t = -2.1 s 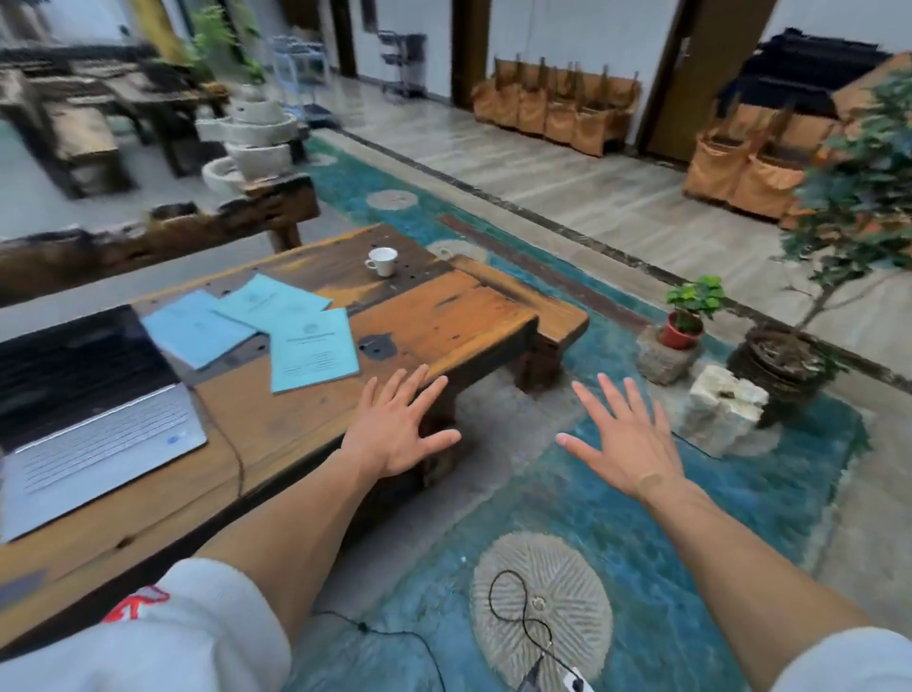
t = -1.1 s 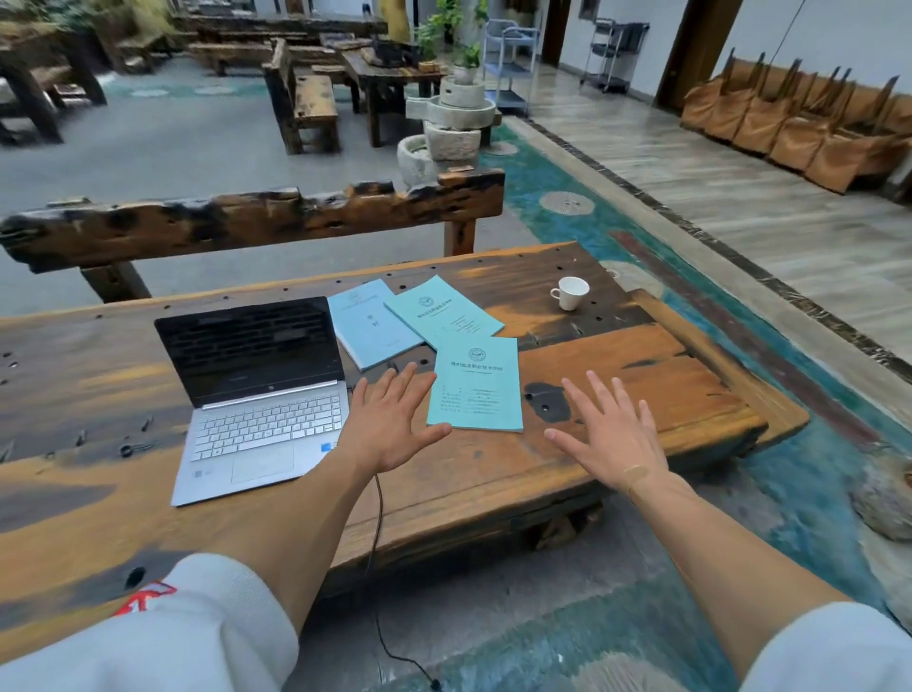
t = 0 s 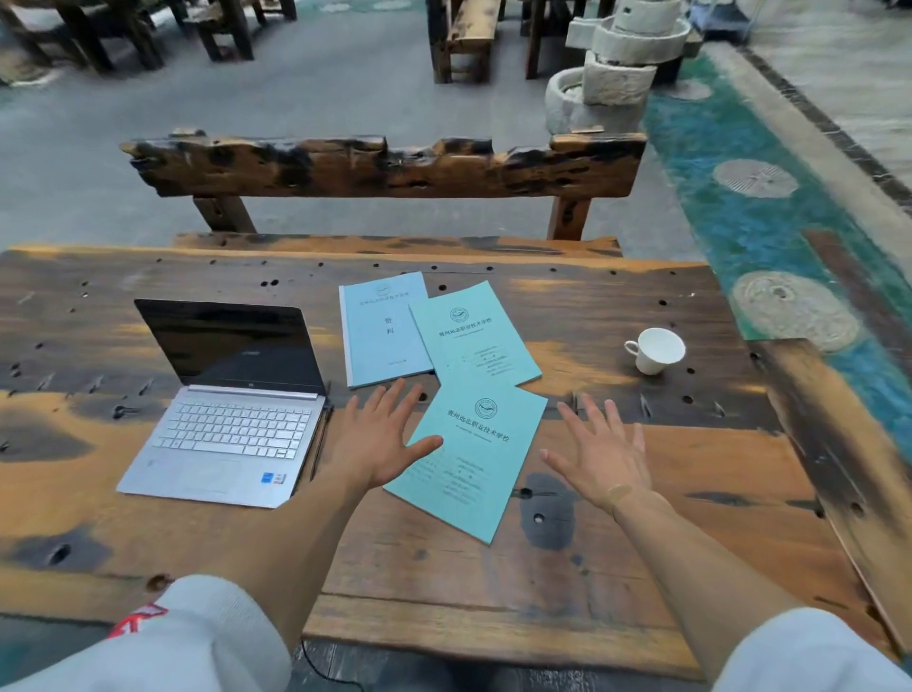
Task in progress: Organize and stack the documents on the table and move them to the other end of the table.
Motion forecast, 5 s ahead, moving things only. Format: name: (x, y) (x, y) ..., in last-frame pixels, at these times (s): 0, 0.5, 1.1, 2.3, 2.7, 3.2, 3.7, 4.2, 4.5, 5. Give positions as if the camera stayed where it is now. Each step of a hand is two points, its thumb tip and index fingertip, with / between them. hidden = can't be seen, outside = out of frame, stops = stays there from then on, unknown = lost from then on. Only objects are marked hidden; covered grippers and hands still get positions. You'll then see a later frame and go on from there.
green booklet: (470, 454) (470, 454) (468, 453) (475, 342) (471, 346) (452, 349) (394, 329) (399, 338) (425, 378) (478, 431)
left hand: (440, 431)/(417, 379) (435, 410)/(417, 372) (439, 425)/(425, 412) (435, 353)/(427, 351) (438, 354)/(424, 355) (413, 344)/(411, 346) (354, 329)/(341, 334) (372, 333)/(355, 342) (398, 364)/(385, 360) (444, 430)/(434, 411)
right hand: (542, 443)/(563, 398) (520, 436)/(554, 405) (490, 450)/(522, 449) (502, 317)/(504, 317) (491, 328)/(515, 322) (467, 339)/(482, 339) (418, 313)/(425, 312) (418, 330)/(438, 332) (451, 380)/(467, 381) (520, 449)/(514, 434)

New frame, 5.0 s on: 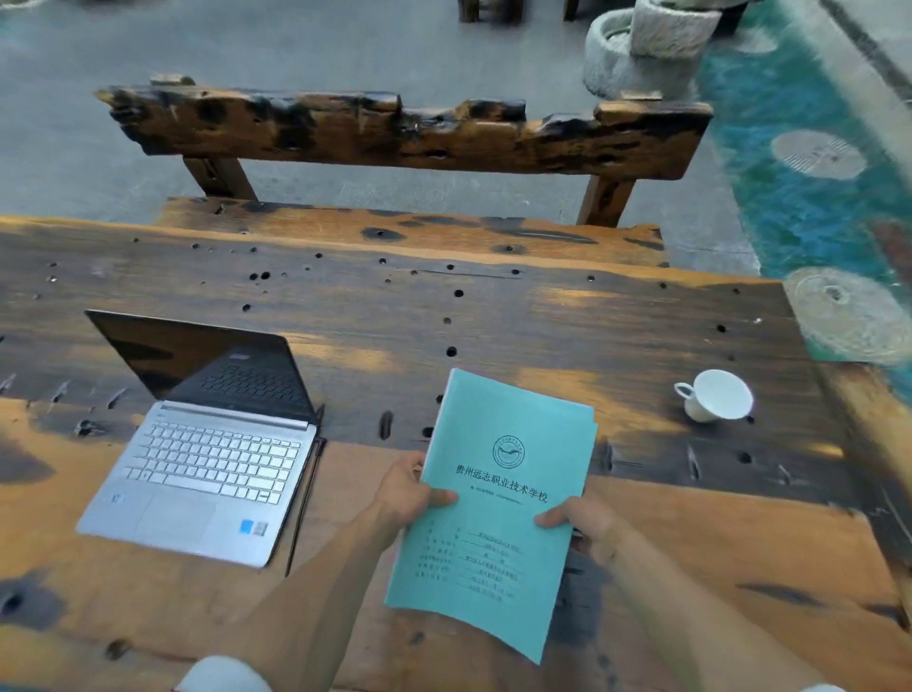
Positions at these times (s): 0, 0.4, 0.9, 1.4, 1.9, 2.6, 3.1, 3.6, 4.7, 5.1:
green booklet: (494, 507) (515, 555) (498, 601) (496, 593) (471, 578) (462, 549) (394, 601) outside outside outside
green booklet: hidden (515, 488) (505, 550) (500, 542) (475, 529) hidden hidden hidden hidden hidden
light blue booklet: hidden (513, 457) (505, 526) (501, 519) (478, 509) hidden hidden hidden hidden hidden
left hand: (453, 505)/(442, 475) (445, 576)/(454, 531) (423, 603)/(439, 559) (423, 592)/(434, 540) (403, 581)/(411, 536) (382, 560)/(395, 521) (314, 594)/(311, 573) outside outside outside
right hand: (546, 534)/(538, 509) (570, 583)/(573, 541) (554, 626)/(570, 570) (555, 611)/(556, 579) (529, 603)/(533, 577) (512, 580)/(520, 558) (453, 576)/(449, 562) (355, 690)/(340, 666) outside outside

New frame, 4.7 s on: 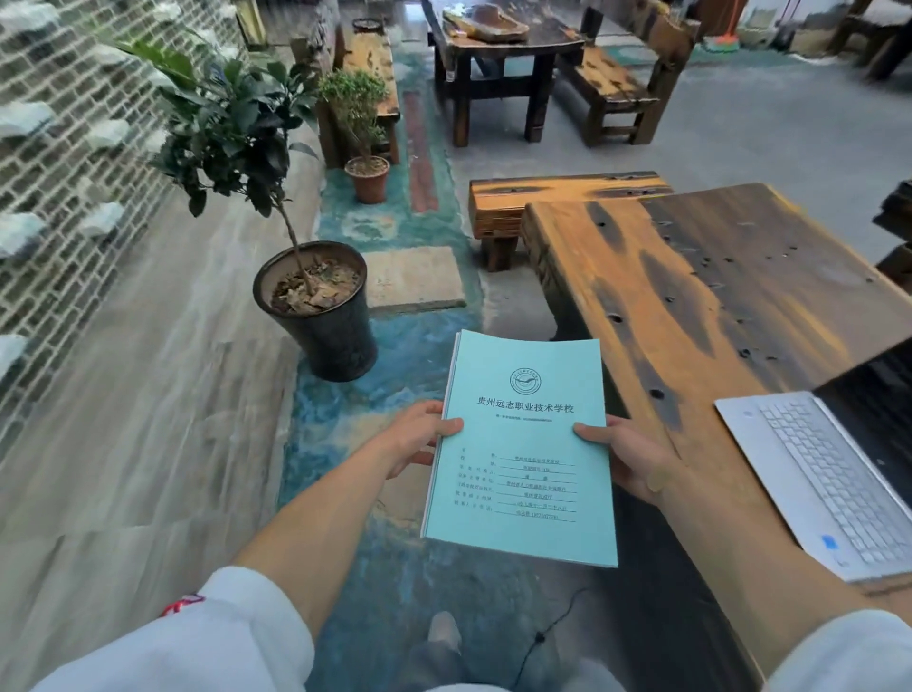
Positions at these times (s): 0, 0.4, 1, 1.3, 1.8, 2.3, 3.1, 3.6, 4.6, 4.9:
green booklet: (523, 442) (483, 374) (503, 270) (515, 240) (515, 196) (543, 193) (610, 197) (603, 211) (599, 219) (598, 218)
left hand: (460, 424)/(458, 416) (426, 367)/(424, 360) (460, 262)/(457, 261) (477, 228)/(474, 229) (485, 184)/(486, 185) (526, 175)/(529, 177) (601, 177)/(603, 184) (595, 192)/(599, 198) (588, 204)/(588, 201) (587, 205)/(583, 204)
right hand: (572, 432)/(563, 426) (526, 359)/(520, 356) (536, 262)/(531, 264) (547, 232)/(542, 233) (541, 196)/(541, 201) (571, 196)/(572, 202) (631, 205)/(633, 209) (618, 223)/(621, 229) (610, 232)/(613, 237) (610, 230)/(613, 231)

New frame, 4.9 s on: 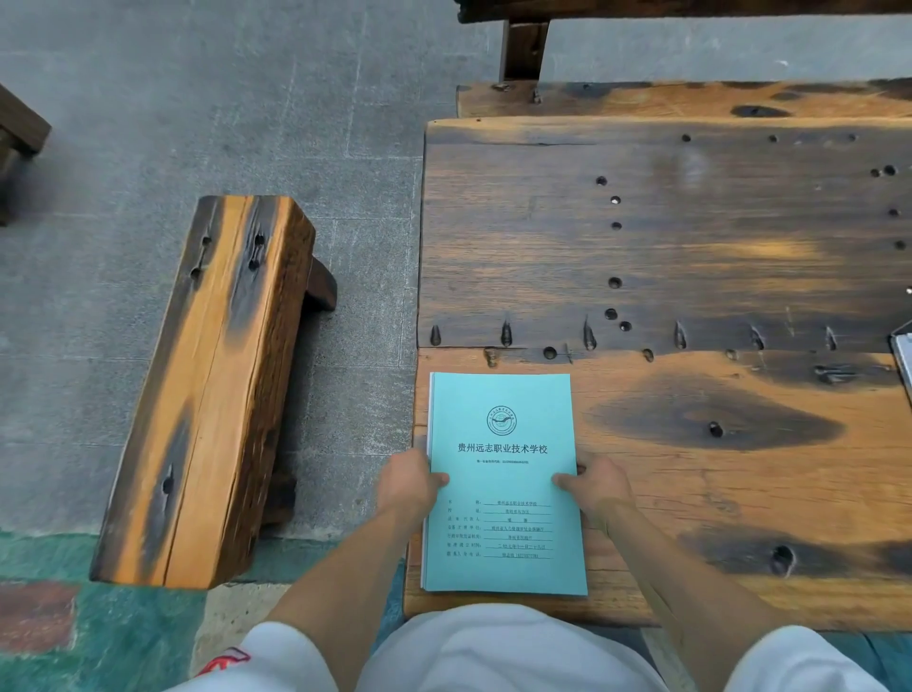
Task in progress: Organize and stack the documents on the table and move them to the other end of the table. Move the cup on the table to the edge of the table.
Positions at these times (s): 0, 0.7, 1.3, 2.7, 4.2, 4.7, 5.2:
left hand: (442, 476)/(429, 480) (478, 421)/(459, 374) (794, 515)/(784, 429) outside outside outside outside
right hand: (559, 479)/(554, 469) (598, 453)/(637, 417) outside outside outside outside outside

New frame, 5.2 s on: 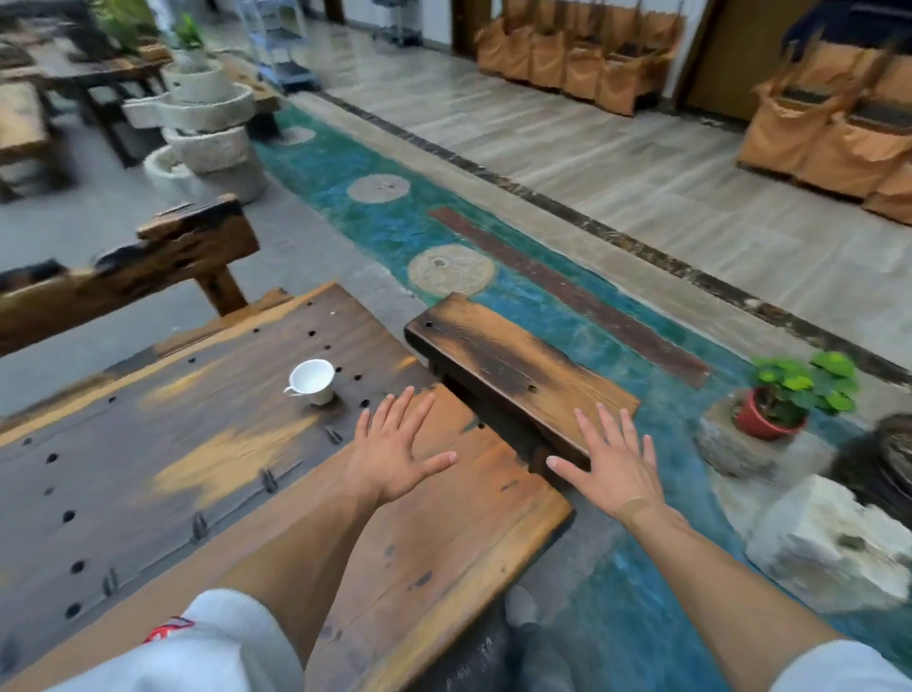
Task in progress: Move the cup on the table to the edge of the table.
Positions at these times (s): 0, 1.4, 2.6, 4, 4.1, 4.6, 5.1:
white cup: (312, 382) (312, 382) (330, 377) (484, 485) (486, 489) (495, 495) (518, 498)
left hand: (450, 446)/(424, 389) (312, 401)/(270, 400) (305, 387)/(309, 385) (460, 503)/(465, 498) (463, 506)/(466, 503) (476, 511)/(476, 509) (502, 513)/(498, 513)
right hand: (545, 448)/(571, 401) (357, 383)/(357, 350) (343, 394)/(336, 360) (500, 500)/(479, 460) (502, 502)/(481, 461) (513, 506)/(489, 467) (535, 514)/(510, 470)

